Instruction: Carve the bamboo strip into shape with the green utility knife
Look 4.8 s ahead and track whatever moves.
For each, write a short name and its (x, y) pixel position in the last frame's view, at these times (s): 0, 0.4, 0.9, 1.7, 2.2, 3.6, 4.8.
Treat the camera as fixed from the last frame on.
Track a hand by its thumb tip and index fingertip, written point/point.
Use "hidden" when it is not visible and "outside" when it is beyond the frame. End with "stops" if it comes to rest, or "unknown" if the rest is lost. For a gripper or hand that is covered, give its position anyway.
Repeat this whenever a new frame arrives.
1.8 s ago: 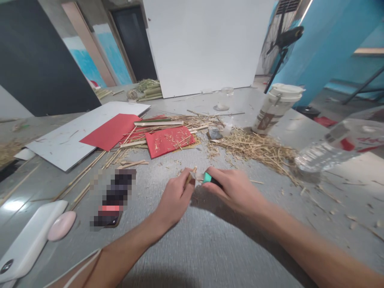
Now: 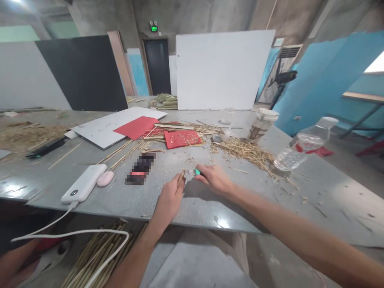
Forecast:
short bamboo strip: (182, 177) (183, 179) (185, 183) (182, 186) stops
green and black utility knife: (198, 172) (199, 176) (198, 179) (199, 181) (201, 180) stops
left hand: (184, 178)/(186, 186) (186, 181)/(185, 189) (187, 183)/(188, 189) (183, 186)/(183, 194) stops
right hand: (192, 180)/(195, 175) (192, 181)/(198, 182) (193, 185)/(198, 185) (192, 187)/(190, 176) (193, 186)/(192, 175) (196, 181)/(200, 182) (194, 183)/(194, 172)

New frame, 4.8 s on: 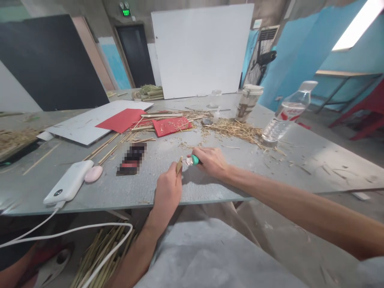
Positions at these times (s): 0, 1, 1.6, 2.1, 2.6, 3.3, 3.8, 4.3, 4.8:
short bamboo strip: (179, 167) (175, 169) (178, 177) (177, 179) (176, 177) (179, 167) (180, 166) (181, 164) (175, 173)
green and black utility knife: (196, 159) (205, 140) (202, 146) (199, 152) (196, 158) (194, 158) (195, 160) (195, 160) (202, 152)
left hand: (177, 168)/(181, 175) (183, 165)/(181, 179) (189, 168)/(187, 179) (187, 167)/(185, 176) (185, 166)/(185, 178) (191, 165)/(188, 174) unknown
right hand: (189, 164)/(188, 155) (198, 144)/(200, 136) unknown

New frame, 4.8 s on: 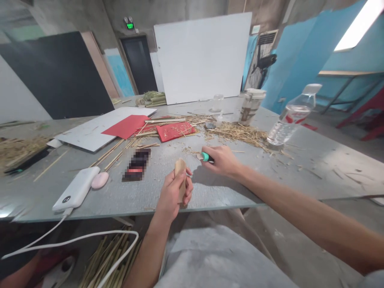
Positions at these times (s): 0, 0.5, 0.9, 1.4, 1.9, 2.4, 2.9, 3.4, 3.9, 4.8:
short bamboo strip: (181, 179) (180, 181) (182, 178) (186, 174) (188, 172) (190, 170) (190, 169) (192, 171) stops
green and black utility knife: (206, 157) (200, 163) (200, 164) (199, 165) (201, 165) (203, 165) (204, 162) (204, 162) (222, 133) (204, 166)
left hand: (188, 168)/(189, 175) (189, 168)/(189, 177) (192, 170)/(191, 179) (195, 171)/(194, 180) (197, 173)/(195, 177) (194, 174)/(195, 178) (194, 174)/(196, 178) (195, 175)/(196, 177) (196, 172)/(195, 184) (192, 174)/(194, 181)
right hand: (198, 162)/(200, 158) (197, 169)/(202, 168) (196, 169)/(201, 169) (193, 170)/(199, 168) (192, 168)/(200, 167) (195, 169)/(202, 169) (195, 163)/(204, 165) (194, 165)/(204, 166) (215, 132)/(225, 142) (194, 167)/(207, 171)

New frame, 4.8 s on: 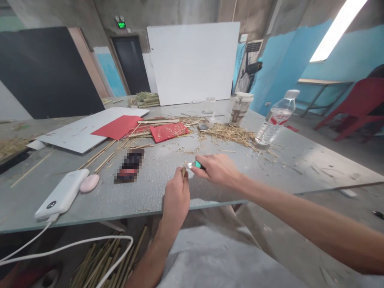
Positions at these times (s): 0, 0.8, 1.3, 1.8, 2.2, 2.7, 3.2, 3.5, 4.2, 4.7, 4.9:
short bamboo strip: (184, 172) (182, 172) (188, 173) (181, 174) (183, 172) (178, 173) (179, 173) (175, 172) (176, 174) (183, 173) (183, 179)
green and black utility knife: (198, 165) (197, 165) (210, 134) (195, 166) (208, 139) (194, 166) (194, 167) (189, 159) (190, 164) (210, 146) (199, 169)
right hand: (188, 167)/(200, 170) (188, 168)/(200, 170) (201, 133)/(211, 140) (185, 165)/(199, 169) (200, 136)/(209, 145) (184, 167)/(199, 171) (184, 167)/(199, 171) (180, 162)/(194, 158) (179, 169)/(194, 169) (200, 146)/(213, 152) (187, 170)/(204, 171)

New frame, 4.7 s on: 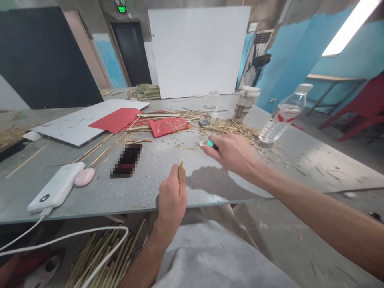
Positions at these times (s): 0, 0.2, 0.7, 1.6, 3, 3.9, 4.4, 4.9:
short bamboo strip: (181, 172) (181, 177) (175, 178) (173, 181) (165, 174) (166, 182) (168, 185) (168, 185)
green and black utility knife: (211, 144) (199, 168) (225, 131) (194, 172) (208, 139) (183, 146) (213, 145) (209, 150)
left hand: (182, 172)/(182, 181) (181, 176)/(181, 181) (178, 177)/(180, 183) (180, 184)/(174, 185) (172, 177)/(170, 186) (171, 183)/(169, 199) (173, 170)/(181, 181) (176, 169)/(179, 182)
right hand: (201, 144)/(215, 151) (186, 169)/(204, 170) (212, 129)/(223, 139) (183, 177)/(196, 169) (198, 140)/(213, 145) (179, 143)/(194, 146) (206, 145)/(215, 152) (202, 151)/(211, 156)

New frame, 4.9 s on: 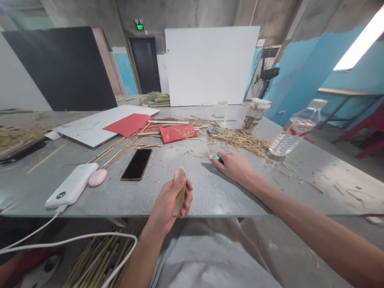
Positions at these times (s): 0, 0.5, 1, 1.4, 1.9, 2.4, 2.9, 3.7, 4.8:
short bamboo strip: (179, 191) (177, 191) (179, 191) (182, 174) (185, 176) (189, 176) (187, 179) stops
green and black utility knife: (218, 158) (219, 158) (218, 158) (207, 170) (202, 173) (208, 174) (204, 173) (231, 149) (207, 164)
left hand: (188, 175)/(189, 189) (186, 174)/(187, 185) (189, 175)/(189, 187) (189, 173)/(186, 185) (187, 179)/(190, 182) (188, 182)/(192, 184) (184, 180)/(189, 186) (188, 183)/(189, 189) (186, 188)/(188, 190)
right hand: (211, 159)/(220, 164) (215, 166)/(217, 159) (214, 165)/(216, 159) (198, 171)/(210, 177) (192, 175)/(207, 180) (197, 177)/(212, 178) (193, 176)/(207, 177) (219, 146)/(230, 154) (203, 161)/(216, 163)

